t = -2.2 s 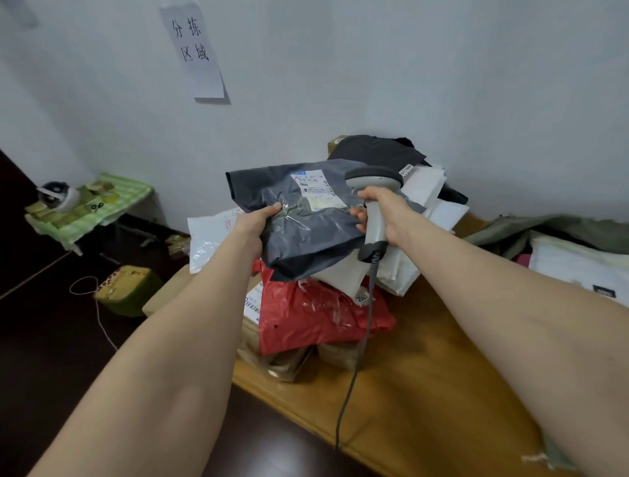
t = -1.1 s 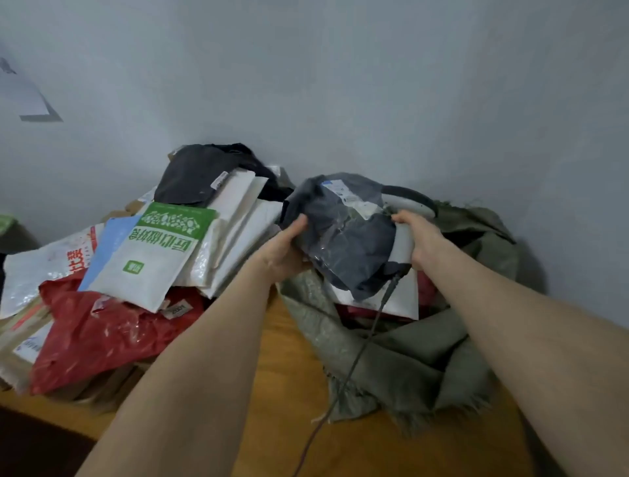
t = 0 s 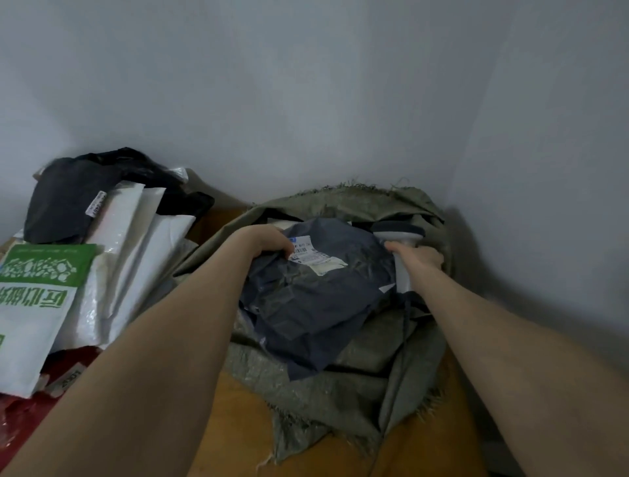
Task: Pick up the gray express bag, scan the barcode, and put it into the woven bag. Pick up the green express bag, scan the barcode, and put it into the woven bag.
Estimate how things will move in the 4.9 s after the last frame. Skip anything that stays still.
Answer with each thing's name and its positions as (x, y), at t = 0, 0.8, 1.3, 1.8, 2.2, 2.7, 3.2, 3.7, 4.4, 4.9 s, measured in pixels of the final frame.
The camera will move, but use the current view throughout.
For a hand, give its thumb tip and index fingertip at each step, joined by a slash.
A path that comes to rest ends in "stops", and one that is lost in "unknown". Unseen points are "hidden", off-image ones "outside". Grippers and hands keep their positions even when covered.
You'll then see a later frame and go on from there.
gray express bag: (314, 290) (305, 282) (319, 292) (331, 294) (357, 271) (313, 273) (338, 256) stops
handheld barcode scanner: (403, 262) (414, 241) (400, 277) (425, 226) (418, 240) (360, 253) (364, 238) (343, 288) (320, 291) (300, 279)
olive green woven sack: (339, 344) (339, 344) (339, 344) (339, 323) (334, 326) (312, 321) (321, 318) (321, 318) (325, 308) (329, 306)
left hand: (289, 256)/(289, 250) (268, 251)/(267, 238) (298, 270)/(291, 261) (310, 267)/(297, 247) (355, 277)/(340, 261) (293, 287)/(284, 274) (299, 281)/(299, 262) (249, 296)/(250, 270) (194, 296)/(191, 281) (216, 300)/(187, 291)
right hand: (377, 237)/(413, 255) (399, 225)/(413, 238) (384, 261)/(399, 269) (405, 206)/(410, 214) (398, 221)/(398, 230) (343, 235)/(358, 245) (348, 222)/(371, 231) (325, 276)/(342, 274) (306, 283)/(320, 284) (283, 273)/(288, 278)

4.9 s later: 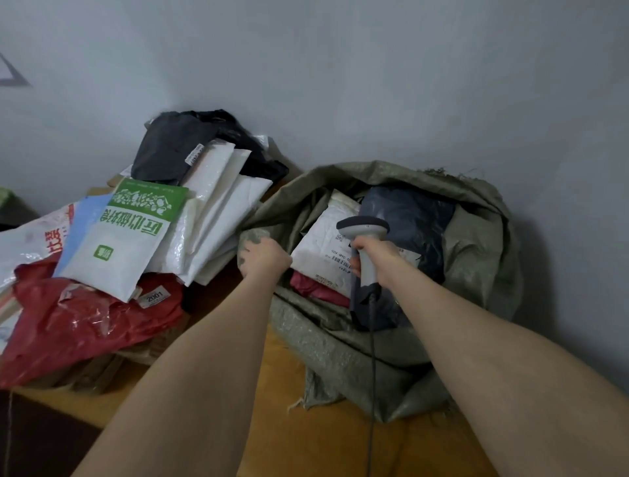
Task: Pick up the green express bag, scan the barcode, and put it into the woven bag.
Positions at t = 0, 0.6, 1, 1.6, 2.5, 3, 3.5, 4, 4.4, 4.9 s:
handheld barcode scanner: (366, 256) (238, 237) (163, 229) (153, 217) (98, 189) (99, 184) (47, 205) (32, 207) (42, 201) (90, 193)
green and white express bag: (128, 234) (128, 234) (128, 234) (139, 237) (85, 142) (97, 187) (95, 184) (91, 178) (102, 177) (113, 177)
olive green woven sack: (383, 290) (213, 227) stops
left hand: (284, 259)/(259, 245) (173, 240)/(166, 236) (112, 228)/(110, 223) (96, 222)/(91, 218) outside (0, 195)/(6, 208) (31, 209)/(38, 203) (26, 203)/(33, 199) (28, 202)/(35, 198) (46, 202)/(46, 197)
right hand: (351, 246)/(354, 252) (220, 230)/(221, 236) (147, 223)/(151, 227) (131, 212)/(157, 214) (78, 154)/(89, 177) (81, 199)/(101, 189) (35, 201)/(38, 207) (22, 205)/(20, 209) (31, 198)/(31, 204) (76, 192)/(76, 194)

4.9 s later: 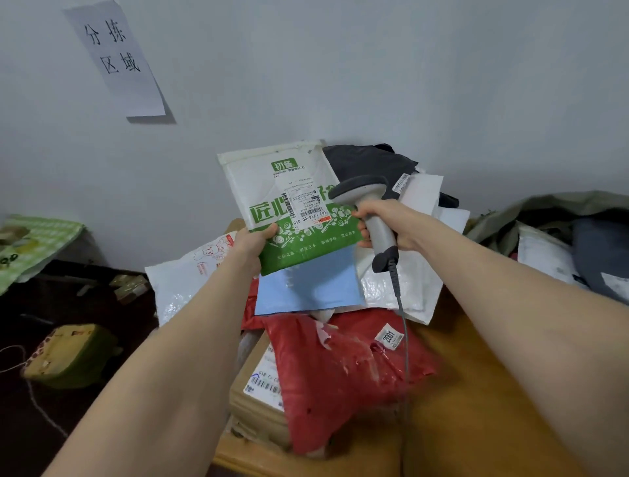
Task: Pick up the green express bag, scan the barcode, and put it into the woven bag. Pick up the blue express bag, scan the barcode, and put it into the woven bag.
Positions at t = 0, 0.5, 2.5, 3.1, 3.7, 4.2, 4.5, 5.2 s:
handheld barcode scanner: (374, 218) (469, 222) outside (553, 306) (384, 329) (343, 260) (341, 248) (348, 239)
green and white express bag: (292, 207) (344, 220) (556, 253) stops
blue express bag: (310, 282) (310, 282) (310, 282) (310, 282) (310, 282) (310, 282) (301, 266) (283, 239)
left hand: (280, 230)/(276, 224) (341, 252)/(337, 245) (564, 283)/(545, 279) (483, 329)/(457, 324) (321, 347)/(322, 342) (278, 268)/(272, 267) (279, 257)/(258, 259) (266, 214)/(263, 212)
right hand: (354, 217)/(356, 219) (443, 216)/(451, 222) outside (531, 294)/(531, 304) (362, 323)/(370, 331) (325, 251)/(329, 256) (321, 236)/(328, 239) (330, 228)/(333, 229)

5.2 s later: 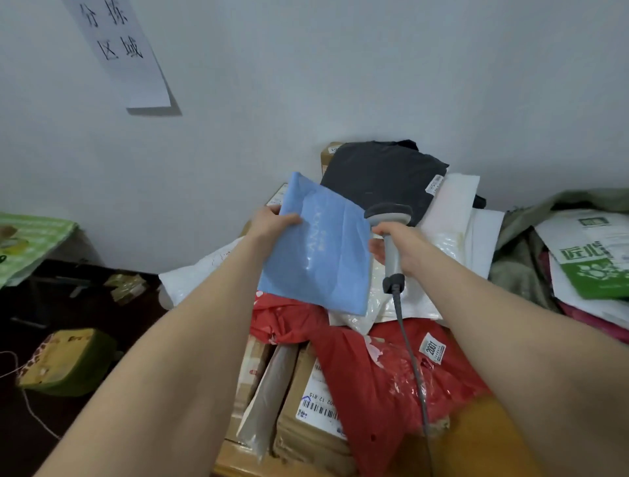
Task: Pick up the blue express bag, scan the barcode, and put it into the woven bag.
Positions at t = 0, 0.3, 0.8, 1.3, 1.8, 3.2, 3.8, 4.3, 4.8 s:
handheld barcode scanner: (391, 246) (397, 216) (402, 215) (392, 234) (361, 255) (413, 236) (549, 250) outside outside
blue express bag: (318, 246) (328, 192) (339, 233) (311, 241) (298, 239) (315, 227) (408, 251) (573, 272) outside
olive green woven sack: (560, 261) (560, 261) (560, 261) (560, 261) (560, 261) (560, 261) (560, 261) (560, 261) outside
left hand: (303, 221)/(300, 218) (297, 197)/(301, 192) (315, 231)/(291, 237) (286, 251)/(280, 245) (274, 250)/(268, 243) (294, 250)/(286, 246) (408, 279)/(392, 271) (601, 293)/(581, 281) (618, 318)/(547, 343)
right hand: (371, 234)/(373, 235) (382, 171)/(380, 194) (375, 225)/(374, 223) (369, 219)/(374, 226) (341, 251)/(343, 254) (390, 229)/(394, 233) (530, 241)/(530, 245) outside outside

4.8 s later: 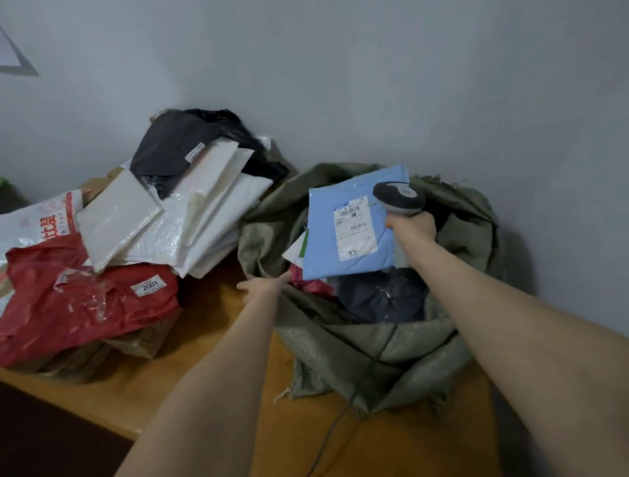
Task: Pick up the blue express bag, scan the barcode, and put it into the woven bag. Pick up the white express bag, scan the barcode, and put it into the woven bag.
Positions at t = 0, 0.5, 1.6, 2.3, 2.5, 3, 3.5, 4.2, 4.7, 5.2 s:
handheld barcode scanner: (400, 216) (337, 255) (333, 262) (142, 275) (101, 266) (112, 205) (132, 204) (83, 157) (91, 172) (95, 178)
blue express bag: (354, 224) (314, 254) (328, 246) stops
white padded express bag: (118, 218) (118, 218) (118, 218) (118, 218) (118, 218) (118, 218) (116, 219) (39, 109) (60, 166) (74, 174)
olive green woven sack: (374, 285) (376, 275) (369, 278) (348, 223) stops
left hand: (289, 270)/(242, 288) (266, 216)/(268, 231) (238, 278)/(216, 267) (72, 297)/(66, 291) (31, 289)/(43, 283) (50, 229)/(46, 230) (75, 224)/(75, 228) outside outside (19, 185)/(31, 179)
right hand: (387, 220)/(394, 218) (327, 261)/(331, 258) (320, 255)/(322, 261) (121, 271)/(121, 274) (80, 261)/(81, 265) (90, 196)/(106, 198) (109, 193)/(139, 194) (65, 136)/(77, 145) (71, 177)/(90, 171) (75, 177)/(87, 171)

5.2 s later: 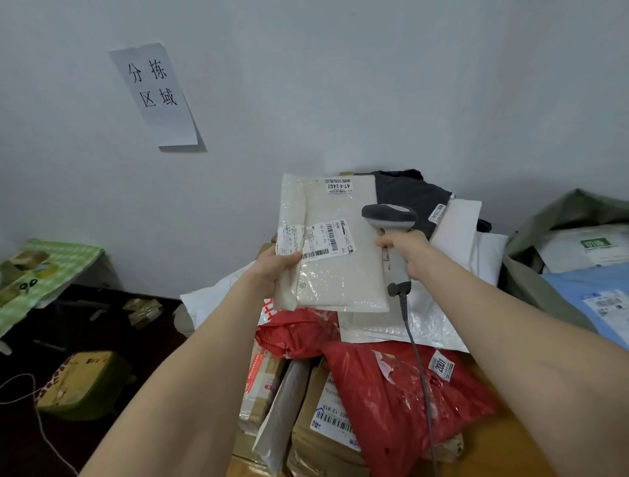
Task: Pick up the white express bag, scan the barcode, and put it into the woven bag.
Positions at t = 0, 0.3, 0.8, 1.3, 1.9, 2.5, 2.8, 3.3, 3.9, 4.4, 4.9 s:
handheld barcode scanner: (394, 246) (393, 249) (385, 250) (375, 248) (373, 251) (369, 250) (371, 250) (366, 251) (397, 247) (452, 250) (619, 302)
white padded express bag: (330, 243) (335, 249) (310, 224) (305, 236) (310, 245) (305, 246) (304, 246) (304, 246) (314, 247) (353, 259) (479, 288)
left hand: (301, 258)/(302, 251) (301, 233)/(308, 245) (305, 243)/(312, 245) (314, 267)/(317, 271) (319, 274)/(323, 275) (315, 275)/(318, 276) (315, 275)/(316, 275) (315, 274)/(316, 275) (319, 274)/(319, 277) (350, 279)/(342, 280) (461, 298)/(467, 300)
right hand: (372, 246)/(376, 239) (384, 257)/(378, 244) (367, 253)/(363, 242) (358, 244)/(358, 248) (357, 248)/(356, 250) (352, 249)/(352, 250) (353, 247)/(353, 248) (349, 249)/(349, 249) (381, 246)/(380, 244) (433, 245)/(434, 247) (592, 288)/(581, 285)

